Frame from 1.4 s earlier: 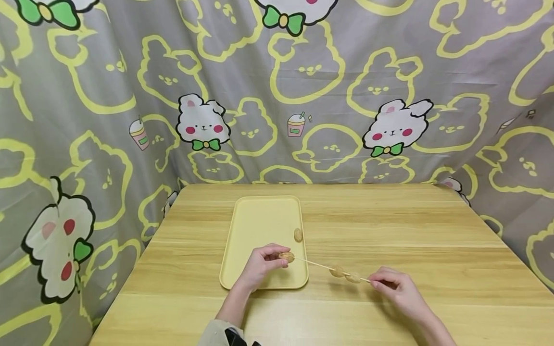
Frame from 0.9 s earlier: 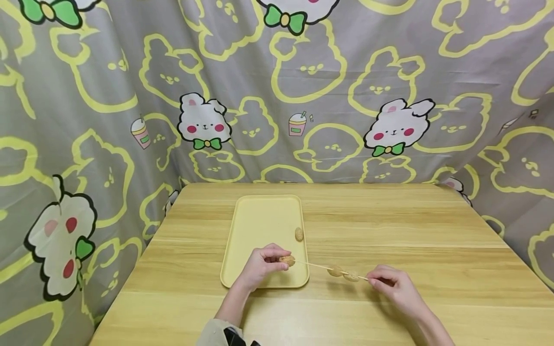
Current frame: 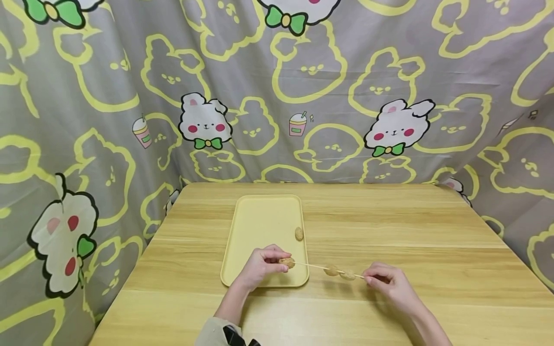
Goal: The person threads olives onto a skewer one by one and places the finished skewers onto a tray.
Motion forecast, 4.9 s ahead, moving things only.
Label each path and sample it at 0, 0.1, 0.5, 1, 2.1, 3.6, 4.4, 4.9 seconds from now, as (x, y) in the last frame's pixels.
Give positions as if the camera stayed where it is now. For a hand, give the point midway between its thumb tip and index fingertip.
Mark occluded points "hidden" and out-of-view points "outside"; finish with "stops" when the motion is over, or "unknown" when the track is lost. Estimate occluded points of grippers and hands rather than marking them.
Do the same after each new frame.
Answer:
wooden skewer with olives: (332, 271) (331, 270) (331, 271) (330, 272) (323, 271) (315, 272) stops
tan olive: (288, 262) (288, 263) (289, 263) (290, 265) (290, 267) (295, 269) (301, 271) (300, 268)
left hand: (289, 264) (289, 264) (291, 265) (292, 267) (291, 270) (297, 273) (303, 274) (304, 271)
right hand: (367, 281) (366, 281) (366, 281) (364, 281) (357, 280) (348, 280) stops

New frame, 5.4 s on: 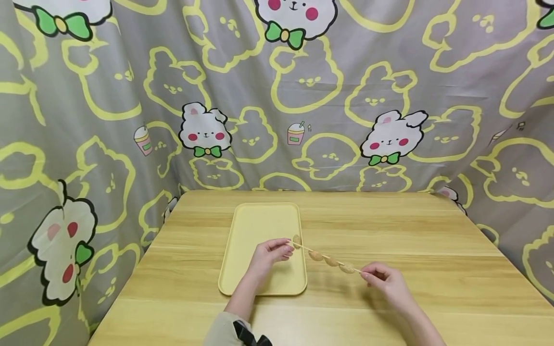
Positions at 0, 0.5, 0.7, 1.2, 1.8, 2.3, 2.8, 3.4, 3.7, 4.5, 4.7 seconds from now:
wooden skewer with olives: (332, 261) (339, 255) (340, 256) (342, 256) (343, 256) (341, 258) (341, 264) (341, 268) (340, 268) (335, 269) (333, 269)
tan olive: (316, 256) (323, 248) (324, 248) (327, 249) (328, 249) (325, 251) (326, 259) (325, 262) (324, 263) (320, 264) (317, 265)
tan olive: (297, 241) (297, 241) (297, 241) (297, 240) (294, 238) (292, 239) (292, 241) (293, 246) (294, 247) (295, 251) (295, 252)
left hand: (290, 246) (291, 235) (293, 237) (299, 243) (300, 242) (298, 241) (297, 242) (298, 249) (298, 251) (301, 256) (302, 258)
right hand: (363, 277) (369, 273) (371, 274) (374, 275) (374, 276) (372, 277) (374, 281) (374, 283) (372, 283) (368, 283) (365, 283)

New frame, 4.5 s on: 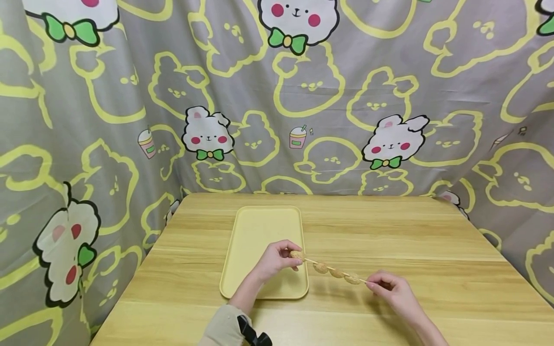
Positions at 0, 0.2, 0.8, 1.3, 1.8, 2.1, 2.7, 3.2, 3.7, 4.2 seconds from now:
wooden skewer with olives: (337, 273) (334, 273) (328, 277) (315, 275) (309, 252) (300, 236) (278, 235) (268, 243) stops
tan olive: (321, 268) (319, 268) (314, 270) (301, 267) (296, 241) (292, 223) (275, 226) (266, 232) stops
tan olive: (297, 255) (297, 256) (295, 257) (287, 254) (285, 227) (285, 210) (273, 214) (267, 222) stops
left hand: (302, 260) (303, 261) (299, 261) (284, 251) (258, 249) (236, 253) (224, 274) stops
right hand: (370, 287) (367, 287) (360, 293) (345, 297) (332, 278) (316, 266) (282, 259) (268, 265) (265, 268) (264, 270)

